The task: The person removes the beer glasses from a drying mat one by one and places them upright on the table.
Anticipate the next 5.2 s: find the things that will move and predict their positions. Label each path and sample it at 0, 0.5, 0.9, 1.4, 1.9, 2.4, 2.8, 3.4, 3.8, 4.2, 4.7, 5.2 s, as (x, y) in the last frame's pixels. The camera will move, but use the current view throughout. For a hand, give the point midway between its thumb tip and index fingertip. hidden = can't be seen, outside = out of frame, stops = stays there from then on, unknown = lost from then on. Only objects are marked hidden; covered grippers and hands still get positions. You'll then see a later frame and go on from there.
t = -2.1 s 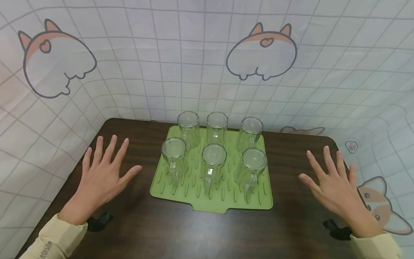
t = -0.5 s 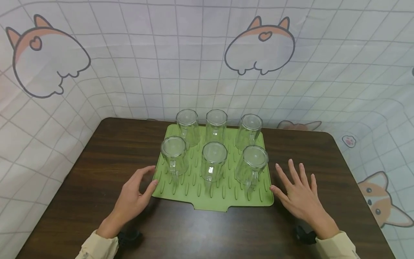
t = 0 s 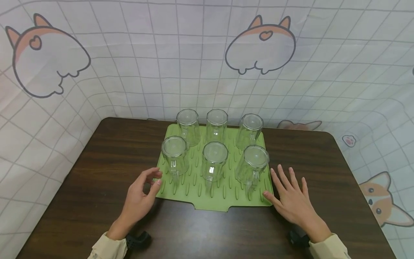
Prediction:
clear glass beer mug: (177, 157) (177, 157) (177, 157) (177, 157) (176, 157) (176, 157) (175, 158) (173, 158) (172, 157) (175, 154) (176, 150) (177, 147)
left hand: (162, 173) (166, 173) (171, 173) (176, 174) (177, 174) (177, 175) (176, 176) (175, 176) (173, 175) (174, 173) (172, 170) (168, 168)

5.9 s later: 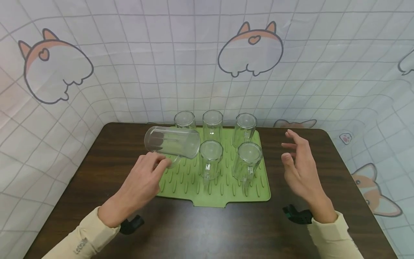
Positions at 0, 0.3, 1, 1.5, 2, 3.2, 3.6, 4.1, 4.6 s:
clear glass beer mug: (172, 142) (173, 141) (181, 146) (187, 149) (192, 150) (200, 145) (201, 145) (201, 145) (200, 148)
left hand: (162, 164) (165, 163) (176, 170) (183, 173) (187, 173) (186, 168) (173, 167) (175, 169) (177, 170)
right hand: (282, 139) (269, 141) (228, 149) (213, 151) (211, 152) (221, 150) stops

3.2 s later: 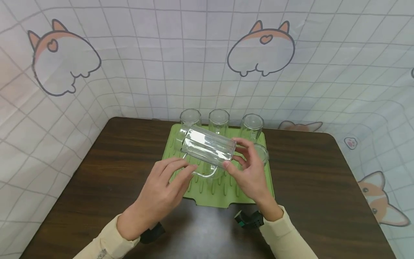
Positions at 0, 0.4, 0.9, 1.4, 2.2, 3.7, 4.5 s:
clear glass beer mug: (206, 145) (207, 145) (207, 145) (206, 148) (204, 150) (201, 151) (194, 152)
left hand: (192, 168) (178, 167) (179, 169) (182, 170) (184, 165) (178, 167) (172, 167)

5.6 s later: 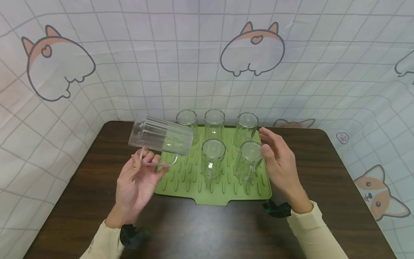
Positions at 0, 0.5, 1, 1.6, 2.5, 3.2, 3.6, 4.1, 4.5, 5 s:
clear glass beer mug: (161, 136) (148, 130) (147, 132) (145, 132) (149, 129) (151, 126) stops
left hand: (141, 157) (135, 149) (141, 147) (144, 145) (148, 141) (150, 136) (151, 135) (152, 133) (151, 131) (143, 132)
right hand: (259, 136) (268, 141) (267, 149) (262, 164) (254, 178) unknown

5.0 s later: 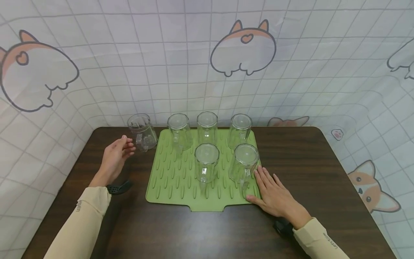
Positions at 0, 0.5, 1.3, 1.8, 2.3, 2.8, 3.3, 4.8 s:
left hand: (133, 138) (136, 142) (153, 151) (163, 157) (174, 163) (181, 168) (188, 172) (198, 180)

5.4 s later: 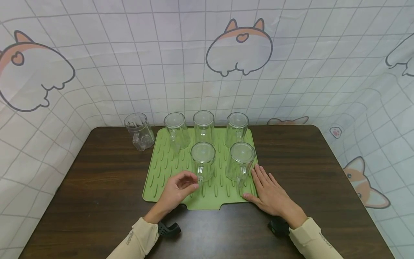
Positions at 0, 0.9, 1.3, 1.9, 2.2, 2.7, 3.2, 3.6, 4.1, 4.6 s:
clear glass beer mug: (203, 162) (203, 162) (203, 162) (198, 163) (198, 163) (194, 161) (193, 159) (191, 156) (188, 154) (182, 152)
left hand: (198, 181) (200, 180) (200, 180) (193, 180) (191, 180) (188, 178) (184, 178) (182, 176) (175, 177) (171, 175)

